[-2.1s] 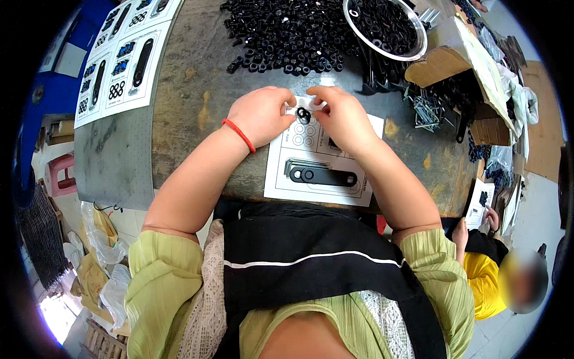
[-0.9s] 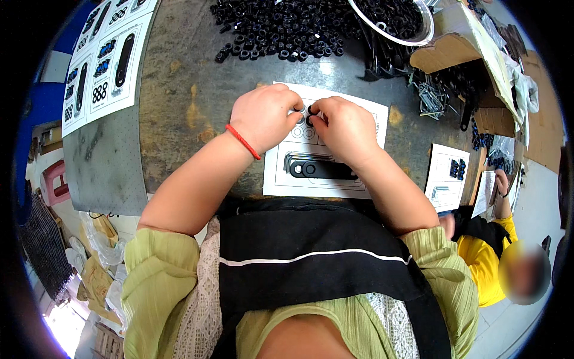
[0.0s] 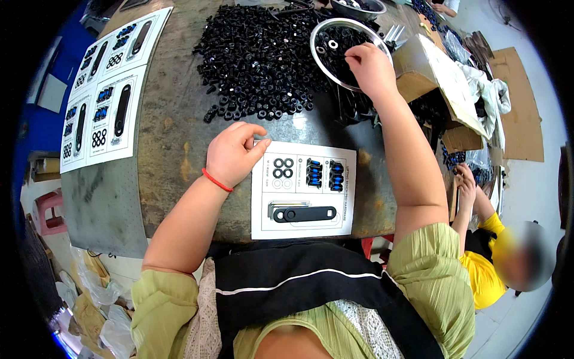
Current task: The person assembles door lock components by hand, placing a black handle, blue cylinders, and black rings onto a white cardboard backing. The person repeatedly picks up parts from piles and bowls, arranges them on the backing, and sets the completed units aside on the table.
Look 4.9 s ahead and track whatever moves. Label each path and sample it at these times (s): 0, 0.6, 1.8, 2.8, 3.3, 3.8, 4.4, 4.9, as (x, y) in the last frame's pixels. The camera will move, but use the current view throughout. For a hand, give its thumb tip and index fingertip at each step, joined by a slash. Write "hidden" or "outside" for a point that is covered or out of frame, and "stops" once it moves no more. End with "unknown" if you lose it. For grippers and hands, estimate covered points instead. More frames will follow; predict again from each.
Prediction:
white cardboard backing card: (303, 190) (303, 190) (303, 190) (295, 197) (284, 218) (268, 192) (206, 177) (207, 170)
black ring washer: hidden (286, 124) (265, 186) (255, 205) stops
black ring washer: hidden (279, 126) (279, 188) (268, 208) stops
left hand: (264, 144)/(260, 136) (289, 127)/(291, 126) (262, 190)/(257, 180) (237, 216)/(237, 187) (227, 249)/(234, 207) (252, 254)/(232, 229) (219, 223)/(200, 215) (219, 217)/(199, 210)
right hand: (349, 58)/(347, 54) (294, 123)/(298, 122) (285, 188)/(292, 187) (334, 218)/(343, 191) (340, 202)/(340, 175) (299, 157)/(287, 140) (222, 153)/(210, 139) (250, 164)/(237, 142)

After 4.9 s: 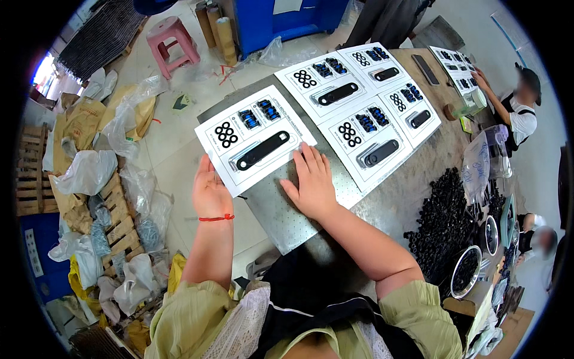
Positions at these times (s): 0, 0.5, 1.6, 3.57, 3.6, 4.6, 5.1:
white cardboard backing card: (255, 139) (254, 127) (181, 46) stops
left hand: (211, 169)/(212, 152) (220, 158)/(214, 141) (218, 137)/(226, 110) (259, 125)/(274, 117) (262, 124)/(275, 117) (274, 116)/(285, 110) (336, 191)/(360, 228)
right hand: (284, 181)/(298, 152) (281, 167)/(297, 137) (318, 210)/(331, 186) (441, 305)/(450, 303) (449, 300)/(457, 299) (476, 305)/(475, 307) (308, 293)/(324, 290)

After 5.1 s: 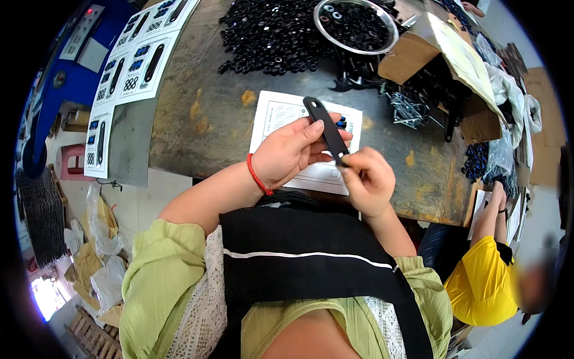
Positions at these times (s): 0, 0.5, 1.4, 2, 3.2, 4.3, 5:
black handle plate: (326, 131) (314, 127) (308, 168) stops
left hand: (318, 120)/(336, 120) (303, 137)/(309, 118) (263, 148)/(262, 128) (246, 135)/(240, 122) (256, 112)/(255, 102) (275, 128)/(264, 128) (276, 113)/(265, 113)
right hand: (343, 164)/(348, 158) (325, 159)/(325, 147) (324, 180)/(325, 162) (337, 152)/(338, 133) (291, 107)/(292, 102) (299, 115)/(300, 112) (361, 38)/(359, 34)

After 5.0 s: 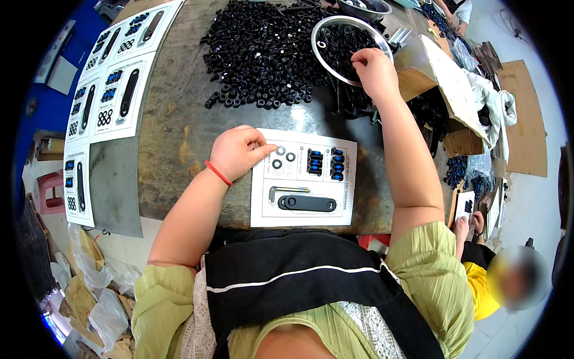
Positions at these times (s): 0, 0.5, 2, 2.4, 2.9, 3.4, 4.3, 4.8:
black ring washer: hidden hidden (284, 169) (286, 176) (286, 176) (286, 176) (277, 168) (120, 210)
black ring washer: hidden hidden (295, 165) (295, 168) (295, 168) (292, 168) (288, 168) (117, 203)
left hand: (273, 149)/(260, 149) (271, 145)/(261, 144) (281, 174)/(275, 172) (275, 175)/(264, 168) (275, 157)/(277, 148) (277, 154)/(275, 150) (275, 192)/(275, 172) (280, 216)/(263, 178)
right hand: (355, 62)/(353, 58) (354, 65)/(351, 59) (299, 166)/(298, 163) (323, 129)/(321, 123) (307, 156)/(304, 149) (293, 156)/(294, 153) (293, 195)/(293, 175) (345, 205)/(357, 180)

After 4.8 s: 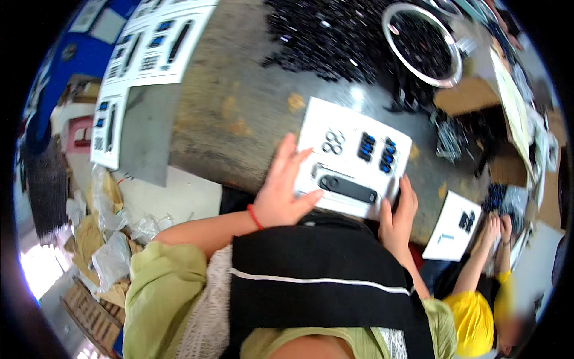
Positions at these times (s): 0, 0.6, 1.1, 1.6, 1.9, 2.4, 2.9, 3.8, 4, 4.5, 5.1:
white cardboard backing card: (352, 160) (332, 154) (193, 135) (149, 143) (152, 138) (158, 129) (159, 127) stops
left hand: (317, 194)/(308, 150) (271, 169)/(285, 138) (149, 198)/(152, 161) (143, 205)/(138, 182) (151, 197)/(143, 184) (158, 175)/(163, 169) (158, 172)/(165, 172) (153, 170)/(160, 169) (153, 171)/(159, 170) (112, 200)/(117, 193) unknown
right hand: (383, 201)/(401, 178) (378, 193)/(388, 166) (266, 120)/(256, 87) (166, 108)/(161, 90) (169, 114)/(157, 95) (190, 124)/(183, 99) (191, 121)/(184, 98) (187, 125)/(183, 93) (185, 126)/(180, 94) (210, 112)/(206, 86) (249, 171)/(248, 167)

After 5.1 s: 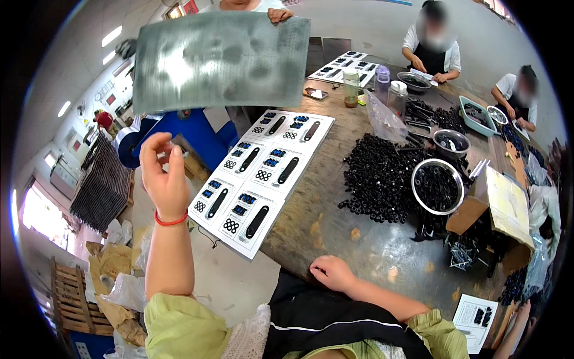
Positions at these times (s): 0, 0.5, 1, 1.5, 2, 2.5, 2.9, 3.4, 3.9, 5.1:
gray perforated metal sheet: hidden (236, 144) (258, 151) (289, 147) (300, 152) (299, 154) (300, 155) (299, 155) (298, 156) (260, 195)
left hand: (175, 148)/(167, 136) (188, 94)/(171, 84) (216, 109)/(202, 116) (273, 115)/(247, 125) (283, 120)/(258, 126) (285, 123)/(261, 126) (286, 123)/(262, 127) (287, 124)/(264, 129) (286, 123)/(263, 130) (184, 202)/(182, 216)
right hand: (313, 271)/(313, 270) (313, 268)/(312, 266) (313, 268)/(311, 266) (316, 269)/(313, 265) (318, 267)/(315, 265) (318, 266)/(315, 264) (319, 266)/(315, 264) (319, 266)/(315, 264) (318, 266)/(315, 264) (334, 263)/(333, 260)

